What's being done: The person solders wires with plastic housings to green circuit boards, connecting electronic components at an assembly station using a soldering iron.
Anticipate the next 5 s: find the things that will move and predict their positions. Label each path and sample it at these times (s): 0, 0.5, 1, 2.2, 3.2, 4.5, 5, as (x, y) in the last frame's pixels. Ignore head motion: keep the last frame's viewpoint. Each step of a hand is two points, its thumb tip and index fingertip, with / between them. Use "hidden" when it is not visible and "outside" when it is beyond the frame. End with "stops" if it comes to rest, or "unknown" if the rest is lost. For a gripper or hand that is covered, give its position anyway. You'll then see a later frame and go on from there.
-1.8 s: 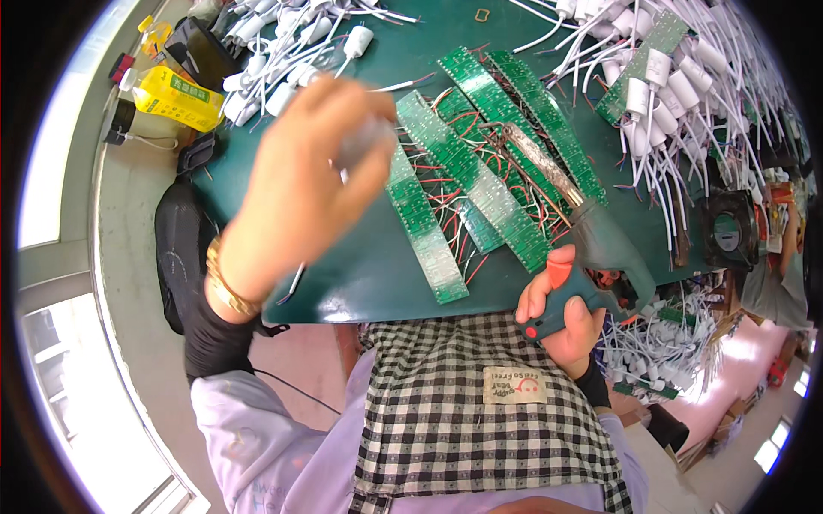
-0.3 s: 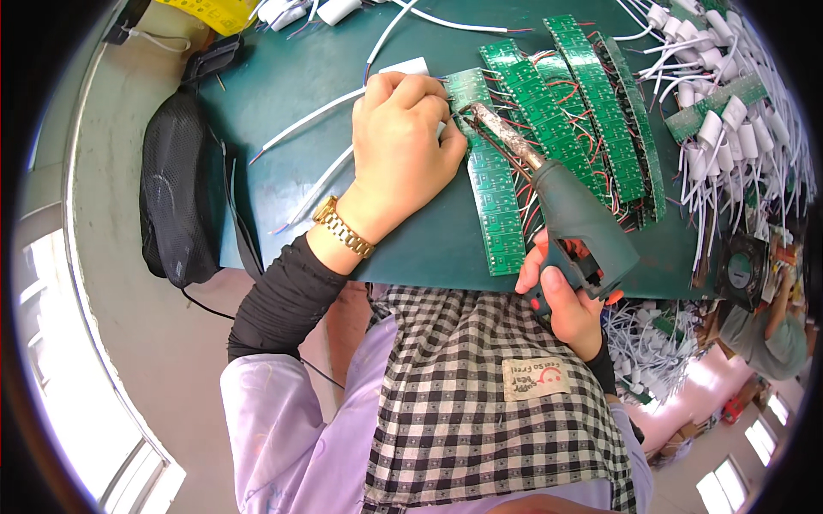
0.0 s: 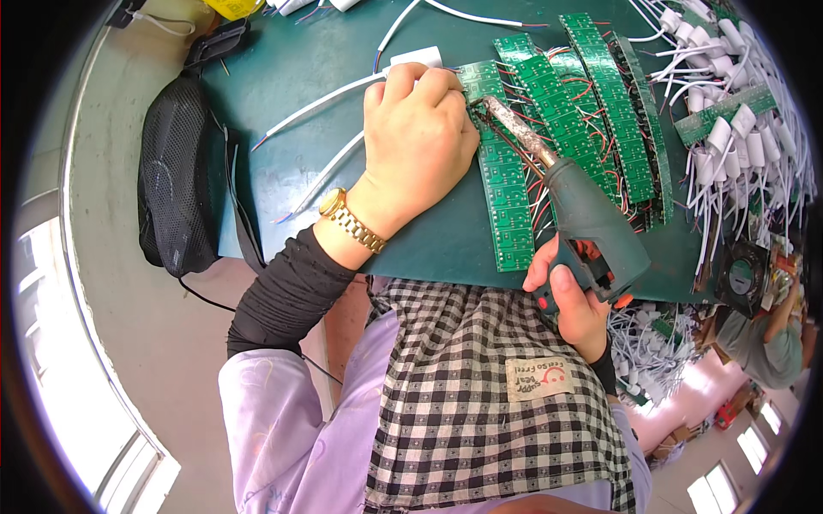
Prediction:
dark green soldering gun: (581, 209) (613, 213) (612, 215) (589, 216) (630, 226) (673, 266) (675, 267)
white lamp socket with cable: hidden hidden hidden (448, 123) (447, 123) (446, 80) (441, 81)
left hand: (452, 113)/(455, 112) (453, 112)/(455, 111) (455, 112)/(456, 110) (457, 115)/(460, 111) (450, 118)/(456, 109) (437, 50)/(456, 33) outside
right hand: (547, 270)/(540, 264) (584, 275)/(569, 220) (584, 280)/(569, 224) (562, 280)/(555, 234) (597, 286)/(583, 230) (640, 315)/(632, 255) (640, 317)/(634, 258)

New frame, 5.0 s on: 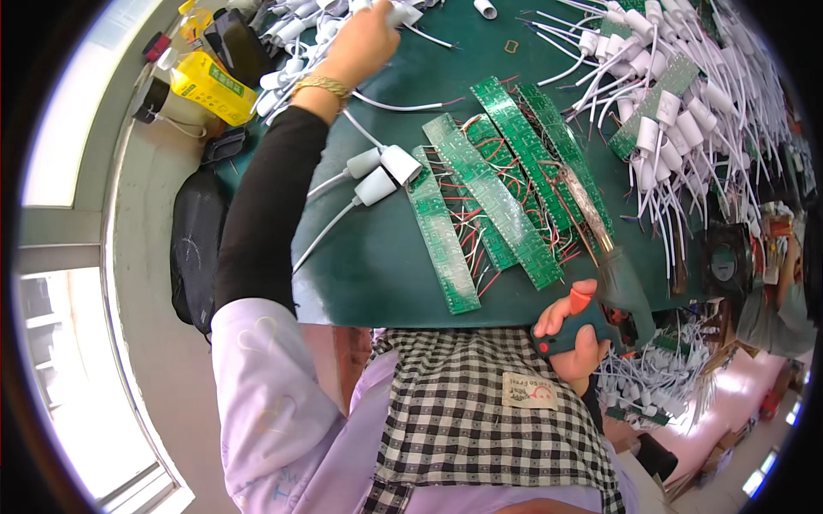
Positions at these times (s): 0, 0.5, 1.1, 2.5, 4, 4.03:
dark green soldering gun: (617, 276) (585, 270) (560, 271) (542, 286) stops
white lamp socket with cable: (400, 164) (397, 182) (393, 207) (404, 160) stops
white lamp socket with cable: (401, 14) (394, 191) (379, 225) (388, 204) (395, 211) (395, 211)
left hand: (380, 28)/(378, 13) (398, 213)/(412, 197) (382, 238)/(378, 205) (401, 209)/(404, 203) stops
right hand: (587, 330)/(577, 280) (561, 324)/(545, 276) (537, 327)/(523, 280) (519, 340)/(509, 291) (505, 343)/(508, 292) (506, 343)/(509, 290)

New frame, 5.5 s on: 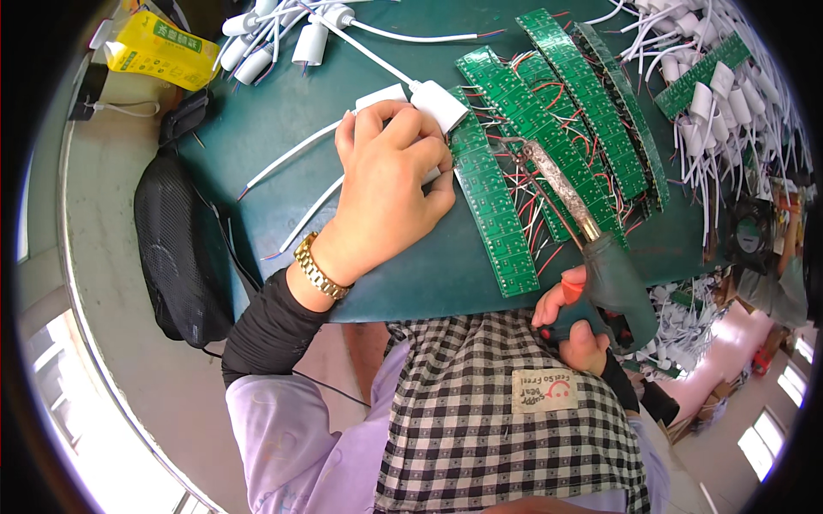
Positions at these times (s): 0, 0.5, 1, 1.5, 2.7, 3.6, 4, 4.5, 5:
dark green soldering gun: (610, 267) (615, 258) (634, 243) (633, 254) (614, 262) (607, 269) (603, 274) (567, 277) (548, 273)
white lamp socket with cable: (431, 175) (425, 174) (411, 171) stops
white lamp socket with cable: (310, 44) (310, 44) (303, 38) (172, 93) hidden (427, 199) (424, 192) stops
left hand: (432, 175)/(439, 169) (430, 173)/(436, 166) (308, 56)/(274, 44) (142, 80)/(167, 57) (435, 188)/(441, 181) (431, 189)/(436, 184) (431, 188)/(434, 181) (435, 187)/(436, 177) (439, 184)/(437, 174)
right hand: (578, 331)/(563, 267) (590, 322)/(572, 262) (617, 306)/(585, 252) (616, 313)/(586, 258) (596, 327)/(570, 265) (586, 331)/(567, 269) (584, 338)/(564, 277) (549, 342)/(538, 285) (528, 337)/(528, 322)

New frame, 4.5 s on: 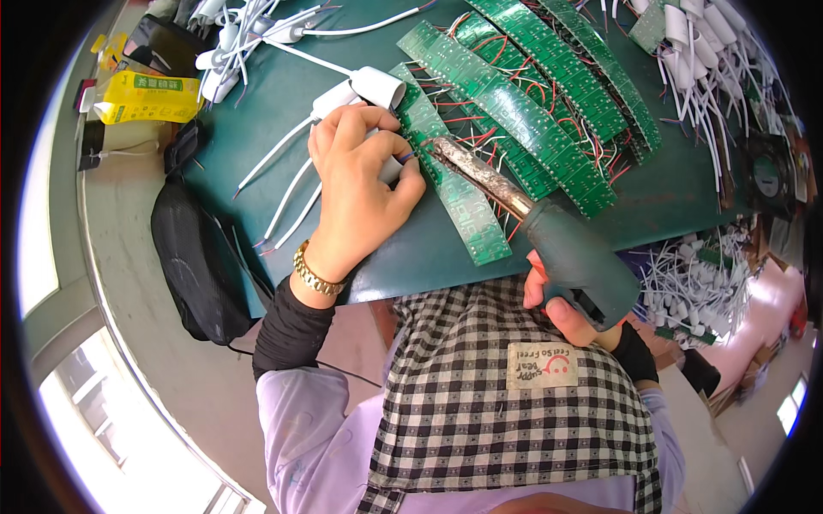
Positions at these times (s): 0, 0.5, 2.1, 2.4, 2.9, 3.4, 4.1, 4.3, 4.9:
dark green soldering gun: (561, 239) (546, 238) (565, 241) (564, 245) (548, 245) (593, 238) (619, 214) (607, 226) (627, 204)
white lamp socket with cable: (391, 168) (394, 166) (389, 174) (388, 172) (389, 170) (390, 168) (380, 173) (387, 170) (399, 127)
left hand: (407, 165)/(404, 155) (410, 161)/(405, 152) (406, 167)/(407, 159) (405, 165)/(404, 159) (404, 164)/(403, 161) (407, 163)/(404, 160) (356, 219)/(345, 192) (337, 203)/(340, 185) outside
right hand: (546, 312)/(531, 251) (531, 309)/(529, 293) (546, 317)/(532, 254) (544, 319)/(535, 259) (535, 307)/(534, 291) (562, 311)/(552, 240) (597, 283)/(571, 221) (585, 295)/(567, 231) (610, 275)/(581, 219)

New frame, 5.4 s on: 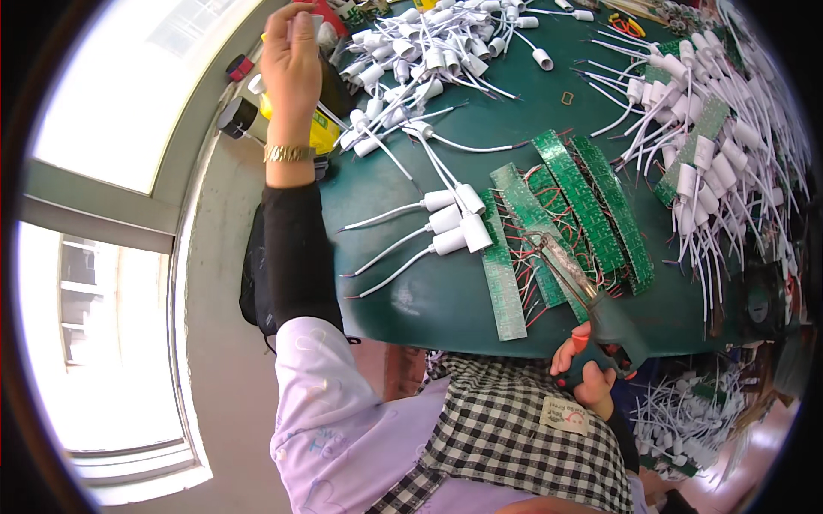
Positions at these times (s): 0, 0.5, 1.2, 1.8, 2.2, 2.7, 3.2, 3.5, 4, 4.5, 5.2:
dark green soldering gun: (610, 319) (606, 325) (578, 352) (563, 347) (592, 337) (602, 339) (601, 340) (582, 343) (565, 349) (584, 343) (606, 340)
white lamp socket with cable: (309, 28) (470, 268) (466, 267) stops
left hand: (305, 19)/(314, 10) (468, 278)/(475, 265) (474, 269)/(473, 262) (475, 267)/(475, 261) (475, 267)/(475, 261) (476, 267)/(477, 260) (474, 274)/(476, 267) (471, 274)/(471, 270) (469, 273)/(469, 267) stops
right hand: (589, 364)/(576, 325) (584, 370)/(572, 327) (551, 400)/(554, 356) (542, 392)/(544, 373) (564, 384)/(564, 340) (573, 388)/(570, 341) (574, 386)/(573, 342) (557, 391)/(557, 347) (543, 394)/(545, 368) (552, 390)/(551, 356) (570, 387)/(573, 344)

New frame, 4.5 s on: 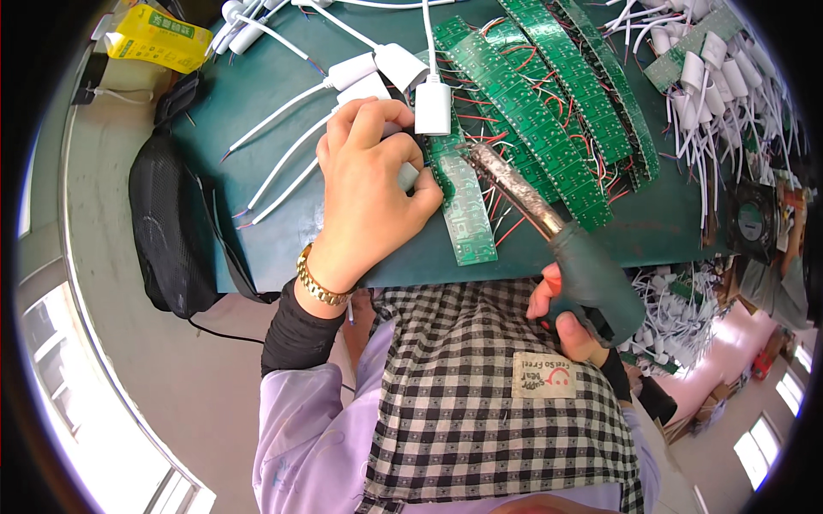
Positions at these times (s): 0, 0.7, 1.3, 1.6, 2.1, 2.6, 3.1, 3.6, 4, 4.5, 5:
dark green soldering gun: (583, 260) (614, 258) (640, 251) (649, 245) (644, 248) (643, 243) (633, 264) (604, 271) (581, 273) (575, 272) (602, 271)
white lamp socket with cable: (408, 176) (406, 182) (389, 158) (399, 153) stops
white lamp socket with cable: (233, 12) (233, 12) (233, 12) outside (221, 7) (406, 208) (394, 182) hidden hidden hidden hidden
left hand: (411, 174)/(407, 169) (413, 180)/(413, 163) (340, 154)/(352, 136) (249, 1)/(222, 7) (235, 28)/outside (404, 236)/(435, 215) (414, 192)/(425, 181) (406, 183)/(410, 174) (408, 183)/(413, 172) (414, 179)/(420, 167) (416, 182)/(415, 167)
right hand: (551, 325)/(539, 276) (576, 323)/(567, 260) (610, 306)/(600, 248) (617, 295)/(606, 243) (615, 301)/(602, 244) (613, 297)/(600, 242) (605, 324)/(589, 260) (579, 334)/(561, 272) (560, 335)/(544, 281) (552, 331)/(544, 292) (575, 331)/(562, 272)

